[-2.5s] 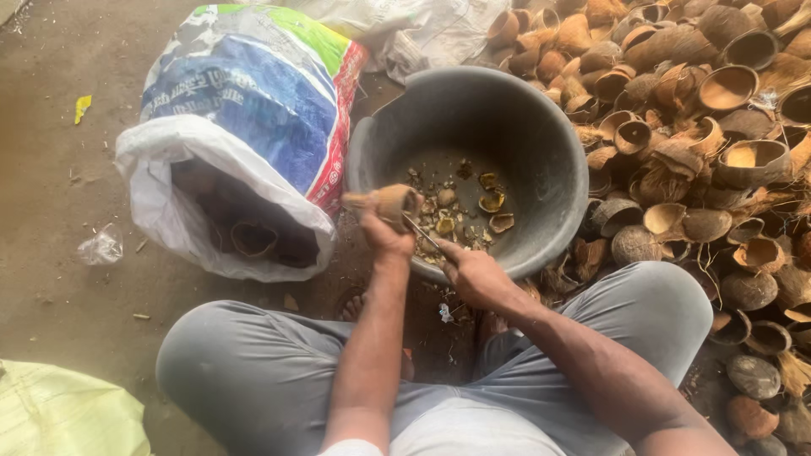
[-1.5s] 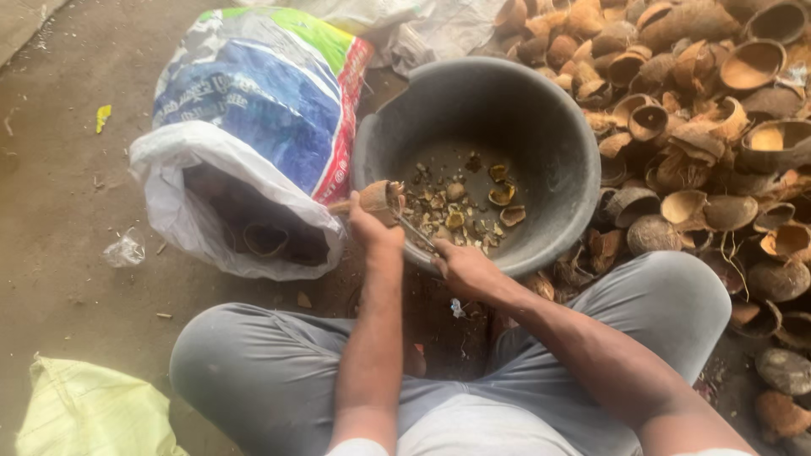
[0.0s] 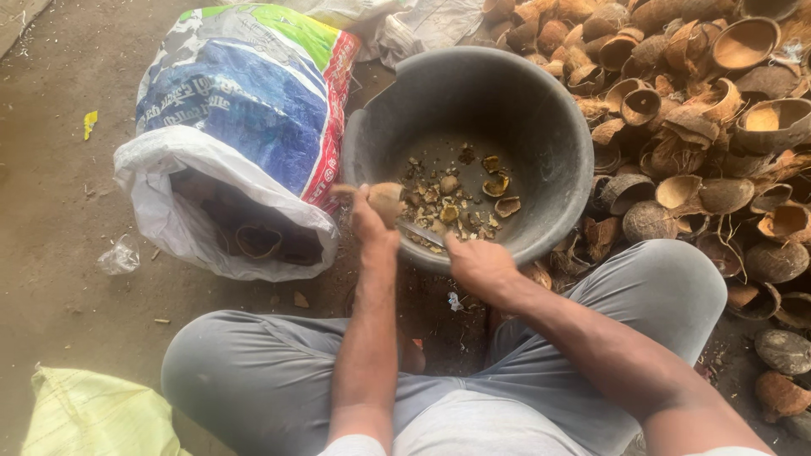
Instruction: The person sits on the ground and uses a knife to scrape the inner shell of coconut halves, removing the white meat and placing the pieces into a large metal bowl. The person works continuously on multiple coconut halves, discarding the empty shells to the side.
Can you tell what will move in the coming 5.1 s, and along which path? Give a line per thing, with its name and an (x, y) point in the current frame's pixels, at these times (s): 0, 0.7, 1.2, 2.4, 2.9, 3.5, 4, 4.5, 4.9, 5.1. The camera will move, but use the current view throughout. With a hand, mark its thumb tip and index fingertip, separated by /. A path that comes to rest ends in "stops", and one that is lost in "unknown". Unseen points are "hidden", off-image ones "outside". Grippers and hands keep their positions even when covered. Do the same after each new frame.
knife: (428, 237) (438, 238) (429, 236) (421, 225) (427, 246) (424, 218) (422, 245) (427, 255) (435, 241) (422, 235)
left hand: (361, 190)/(375, 190) (368, 184)/(379, 172) (375, 192)/(375, 205) (355, 184)/(367, 178) (362, 188)/(372, 183) (351, 193)/(366, 192) (355, 189)/(370, 181) (356, 191)/(375, 183) (372, 197)/(384, 187) (358, 196)/(376, 189)
right hand: (460, 251)/(459, 248) (460, 251)/(465, 248) (457, 245)/(452, 237) (434, 243)/(441, 243) (449, 260)/(457, 260) (436, 233)/(451, 236) (445, 262)/(441, 247) (444, 267)/(445, 259) (457, 250)/(459, 248) (445, 254)/(451, 250)

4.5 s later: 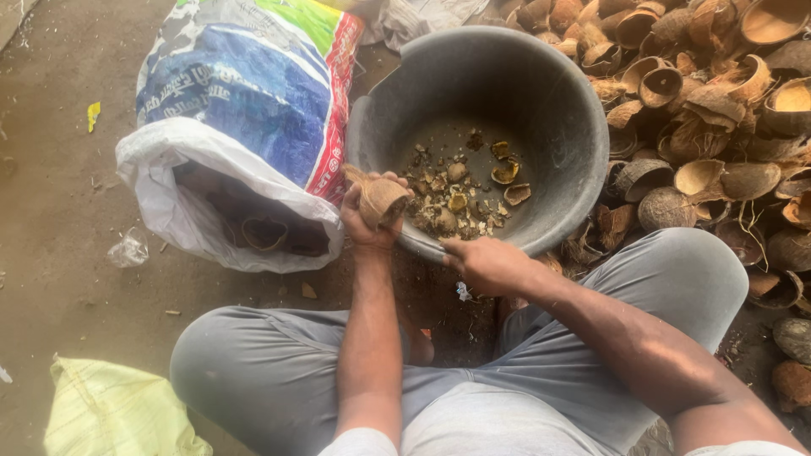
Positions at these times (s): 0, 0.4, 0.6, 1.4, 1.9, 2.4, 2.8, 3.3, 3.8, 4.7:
knife: (428, 246) (437, 230) (423, 225) (412, 239) (415, 231) (418, 224) (422, 237) (420, 219) (426, 218) (431, 211)
coconut shell with husk tuft: (381, 200) (391, 201) (386, 190) (382, 200) (385, 200) (386, 193) (395, 199) (399, 189) (406, 189) (397, 192)
left hand: (354, 181)/(373, 173) (371, 187)/(383, 176) (357, 186)/(375, 178) (354, 182)/(370, 175) (357, 183)/(372, 178) (357, 180)/(376, 172) (380, 182)/(387, 174) (379, 176)/(381, 181) (385, 172)/(365, 166) (379, 173)/(376, 167)
right hand: (446, 258)/(447, 249) (459, 240)/(462, 237) (447, 244)/(454, 239) (458, 255)/(428, 231) (461, 265)/(428, 227) (462, 242)/(434, 214) (451, 259)/(434, 233) (454, 245)/(430, 212) (458, 239)/(432, 209) (447, 231)/(442, 209)

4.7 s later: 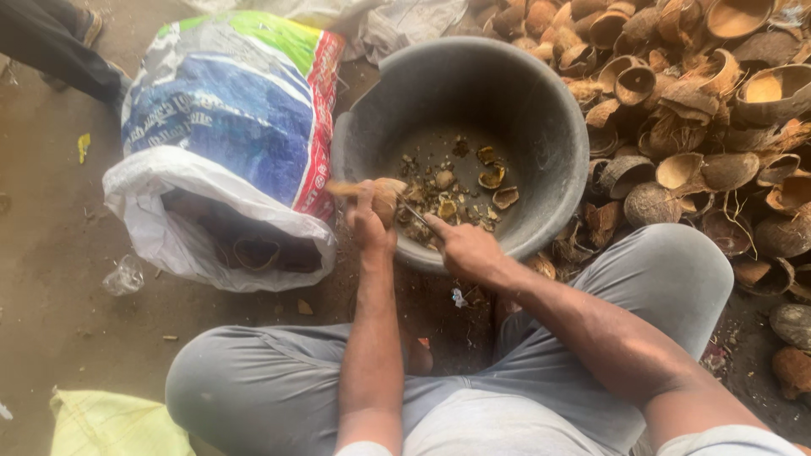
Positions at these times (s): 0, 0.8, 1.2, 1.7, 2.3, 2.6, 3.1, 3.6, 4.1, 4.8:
knife: (418, 215) (424, 201) (461, 169) (495, 248) (447, 182) (451, 183) (423, 198) (429, 248) (441, 243) (422, 241)
coconut shell with husk tuft: (384, 199) (385, 193) (367, 210) (464, 140) hidden hidden hidden hidden hidden hidden
coconut half with pale meat: hidden hidden hidden hidden hidden hidden (366, 223) (394, 213) (396, 219) (373, 209)
left hand: (364, 181)/(362, 175) (365, 172)/(364, 169) (336, 190)/(369, 176) (435, 162)/(463, 160) (305, 213)/(316, 223) (266, 234)/(282, 231) (327, 214)/(360, 194) (378, 198)/(390, 184) (384, 197)/(391, 182) (348, 185)/(360, 184)
right hand: (435, 234)/(429, 213) (438, 232)/(436, 202) (464, 202)/(464, 173) (456, 210)/(467, 203) (450, 212)/(455, 181) (451, 209)/(444, 181) (444, 225)/(434, 195) (476, 257)/(450, 238) (489, 252)/(459, 240) (445, 271)/(434, 250)

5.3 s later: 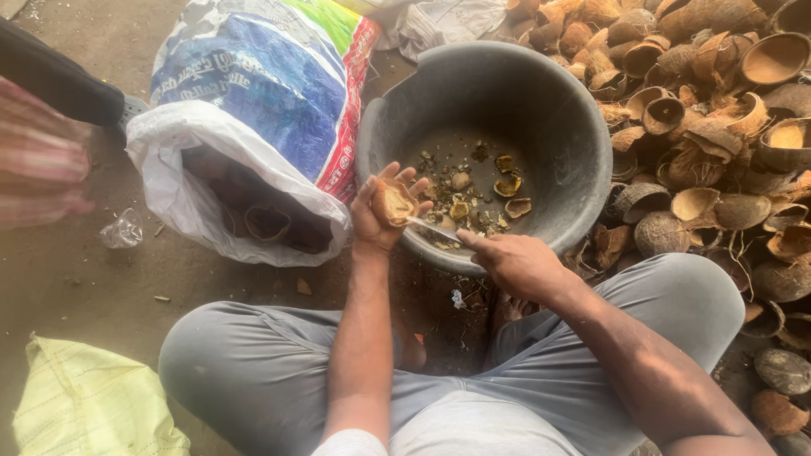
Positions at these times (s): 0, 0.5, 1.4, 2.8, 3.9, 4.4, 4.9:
knife: (441, 231) (441, 245) (431, 241) (444, 220) (429, 238) (468, 205) (671, 145)
coconut half with pale meat: (393, 203) (411, 208) (382, 198) (394, 201) (396, 194) (430, 197) (412, 196)
left hand: (372, 176)/(396, 167) (414, 193)/(421, 179) (350, 182)/(373, 175) (366, 180)/(396, 175) (371, 173)/(393, 174) (400, 175)/(426, 168) (385, 178)/(409, 169)
right hand: (478, 254)/(463, 230) (487, 262)/(457, 237) (451, 268)/(443, 242) (475, 244)/(461, 223) (457, 264)/(446, 241) (443, 224)/(447, 228) (605, 162)/(598, 153)

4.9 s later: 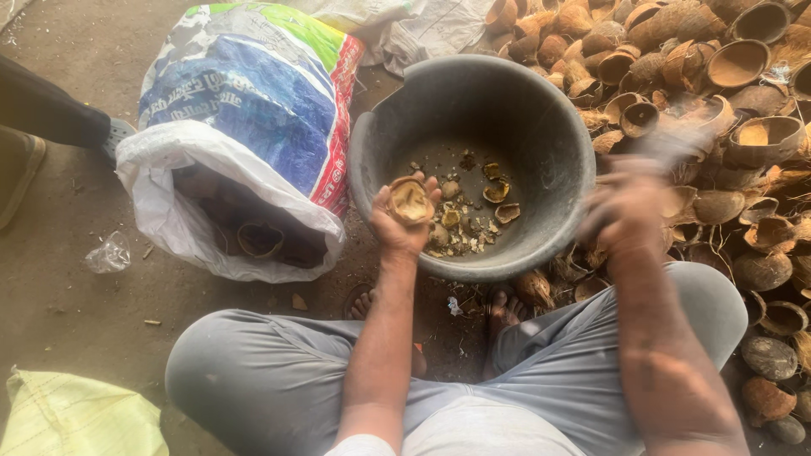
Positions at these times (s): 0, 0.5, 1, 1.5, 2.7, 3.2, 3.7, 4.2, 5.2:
knife: (659, 155) (440, 238) (437, 251) (438, 234) (441, 245) (443, 257) (446, 259) (452, 245) (445, 238)
left hand: (384, 184)/(406, 176) (382, 188)/(401, 176) (389, 189)/(408, 182) (376, 187)/(391, 179) (395, 189)/(403, 176) (392, 188)/(413, 183) (404, 191)/(425, 195) (391, 192)/(402, 179) (397, 189)/(414, 183)
right hand: (596, 170)/(589, 162) (491, 256)/(465, 232) (485, 276)/(460, 245) (472, 257)/(453, 239) (460, 268)/(453, 250) (457, 275)/(448, 255) (462, 277)/(448, 256) (468, 268)/(455, 249) (452, 260)/(445, 246)

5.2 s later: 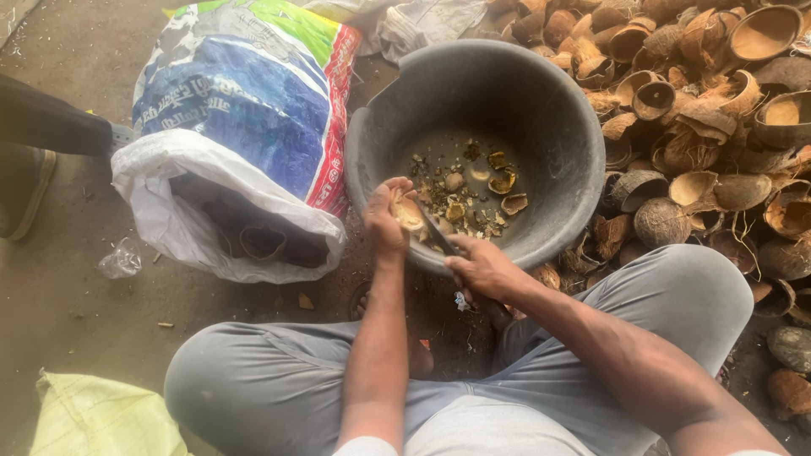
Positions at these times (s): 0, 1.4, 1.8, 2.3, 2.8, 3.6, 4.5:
knife: (437, 234) (445, 219) (431, 251) (437, 256) (432, 231) (432, 253) (440, 249)
left hand: (385, 187)/(402, 179) (369, 195)/(391, 177) (381, 192)/(394, 172) (406, 199)/(416, 183) (373, 193)/(383, 178) (390, 197)/(407, 184) (383, 195)/(403, 178)
right hand: (446, 258)/(438, 242) (449, 233)/(449, 218) (454, 272)/(457, 261) (469, 270)/(467, 270) (453, 258)/(455, 255) (449, 273)/(450, 274) (464, 267)/(462, 256)

